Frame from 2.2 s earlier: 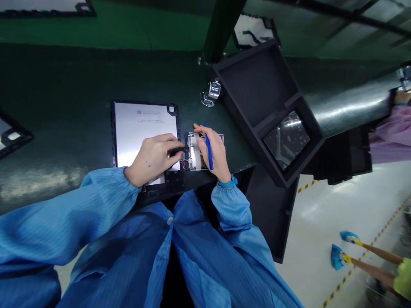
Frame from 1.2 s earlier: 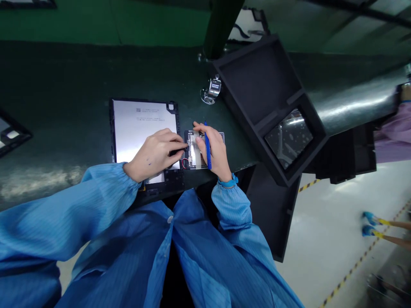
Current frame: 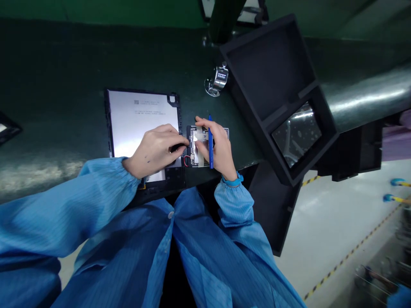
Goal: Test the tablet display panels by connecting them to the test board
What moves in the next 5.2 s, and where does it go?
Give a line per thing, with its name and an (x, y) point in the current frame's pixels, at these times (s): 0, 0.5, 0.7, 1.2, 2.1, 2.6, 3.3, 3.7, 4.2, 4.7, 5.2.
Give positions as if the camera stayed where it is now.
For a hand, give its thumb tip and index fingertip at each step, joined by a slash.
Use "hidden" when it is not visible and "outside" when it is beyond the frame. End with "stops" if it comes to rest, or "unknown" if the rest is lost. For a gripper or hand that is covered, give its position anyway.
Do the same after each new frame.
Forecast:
tablet display panel: (144, 137) (144, 137) (146, 146) (169, 139) hidden hidden (125, 126) (127, 126) (135, 130) (142, 134) (147, 134)
blue pen: (211, 145) (217, 155) (193, 169) (240, 155) (229, 150) (226, 150) (182, 165) (179, 167) (224, 104) (211, 196) (223, 212)
clear protective film: hidden hidden hidden hidden hidden hidden (116, 126) (117, 126) (136, 134) (99, 119) (105, 142)
left hand: (184, 144)/(189, 145) (175, 148)/(178, 125) (105, 165)/(89, 127) (73, 120)/(157, 142) unknown
right hand: (195, 141)/(196, 127) (188, 153)/(194, 128) (172, 191)/(170, 141) (225, 155)/(221, 102) (224, 134)/(219, 136) (219, 135)/(216, 140) (153, 153)/(193, 97) (151, 154)/(192, 104) (192, 60)/(198, 73) (164, 172)/(171, 173) (171, 182)/(175, 192)

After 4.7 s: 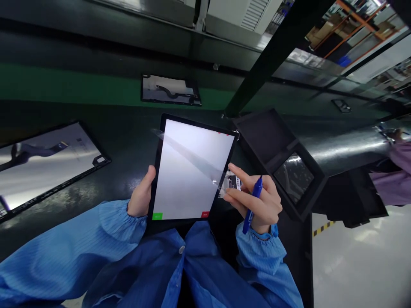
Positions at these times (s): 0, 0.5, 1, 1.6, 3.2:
tablet display panel: (189, 169) (187, 170) (190, 179) (189, 182) (184, 176)
blue pen: (253, 204) (261, 213) (243, 150) (226, 140) (234, 140)
clear protective film: (191, 163) (191, 174) (189, 163) (148, 130) (129, 120)
left hand: (157, 162)/(177, 168) (157, 161)/(171, 165) (166, 163)/(180, 169) (161, 162)/(178, 163) (161, 157)/(172, 162)
right hand: (224, 191)/(226, 193) (228, 197)/(229, 204) (208, 159)/(213, 121) (223, 127)/(210, 122) (230, 127)/(222, 124)

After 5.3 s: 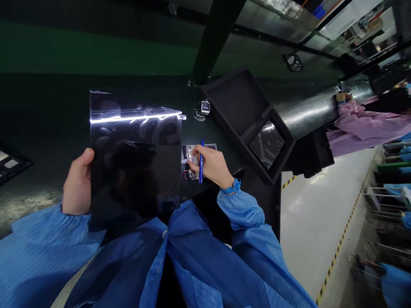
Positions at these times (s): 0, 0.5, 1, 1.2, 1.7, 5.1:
tablet display panel: (136, 161) (134, 161) (102, 29) outside (174, 39) hidden
blue pen: (202, 163) (197, 158) (209, 123) (211, 124) (211, 126) (219, 212)
right hand: (191, 160)/(194, 156) (190, 153)/(195, 148) (203, 113)/(203, 100) (207, 114)/(207, 100) (209, 115)/(205, 106) (213, 190)/(210, 176)

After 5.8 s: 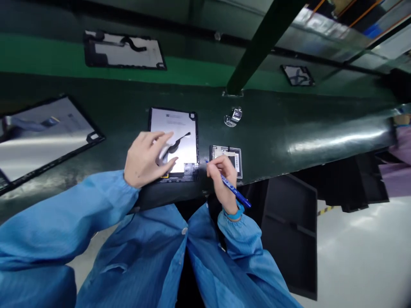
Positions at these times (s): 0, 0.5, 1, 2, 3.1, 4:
blue pen: (231, 187) (197, 170) (211, 169) (221, 155) (234, 160) (231, 160)
left hand: (175, 158)/(177, 140) (166, 148)/(167, 145) (168, 150)/(167, 150) (203, 147)/(201, 146) (206, 159)/(206, 159) (206, 160)/(205, 162)
right hand: (208, 163)/(209, 168) (170, 162)/(182, 170) (185, 150)/(193, 157) (206, 145)/(205, 142) (224, 148)/(227, 149) (219, 153)/(223, 149)

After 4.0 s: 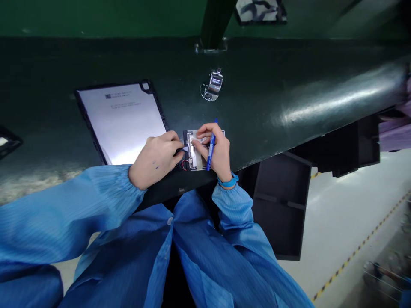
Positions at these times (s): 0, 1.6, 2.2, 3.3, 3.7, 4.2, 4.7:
tablet display panel: (123, 126) (132, 128) (159, 121) (121, 135) (122, 134) (124, 134) (138, 139)
blue pen: (212, 147) (199, 156) (215, 103) (227, 150) (167, 162) (167, 164) (200, 108)
clear protective film: hidden hidden (158, 147) (115, 135) (110, 134) (110, 134) (121, 138)
left hand: (180, 150)/(181, 152) (52, 111)/(106, 128) (71, 99)/(115, 109) (51, 120)/(92, 116) (55, 121)/(89, 117) (52, 121)/(83, 119) (53, 124)/(89, 126)
right hand: (195, 140)/(200, 134) (174, 172)/(171, 114) (181, 99)/(196, 63) (218, 135)/(218, 139) (139, 162)/(173, 97) (132, 160)/(175, 103) (175, 71)/(178, 78)

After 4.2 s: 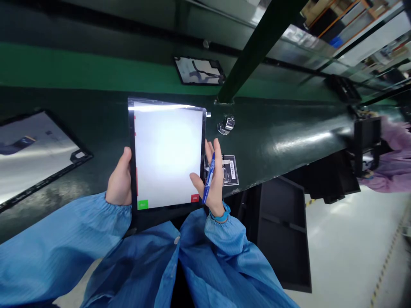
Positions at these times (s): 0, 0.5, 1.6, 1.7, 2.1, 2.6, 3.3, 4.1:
tablet display panel: (168, 156) (172, 160) (172, 163) (175, 168) (174, 168) (178, 176) (180, 177) (173, 167)
blue pen: (209, 177) (229, 143) (219, 159) (211, 134) (219, 134) (212, 127) (211, 127) (224, 124)
clear protective film: (168, 156) (174, 158) (180, 164) (173, 162) (130, 122) (114, 122) (118, 123) (162, 172)
left hand: (129, 145)/(144, 144) (134, 147)/(147, 149) (146, 152)/(159, 159) (152, 155)/(163, 164) (146, 149)/(159, 157) (146, 154)/(166, 158) (145, 157)/(169, 158) (145, 151)/(157, 151)
right hand: (187, 174)/(217, 140) (218, 123)/(216, 125) (189, 145)/(199, 160) (184, 115)/(192, 134) (197, 145)/(203, 109) (206, 112)/(193, 114) (206, 108)/(191, 119) (225, 107)/(207, 110)

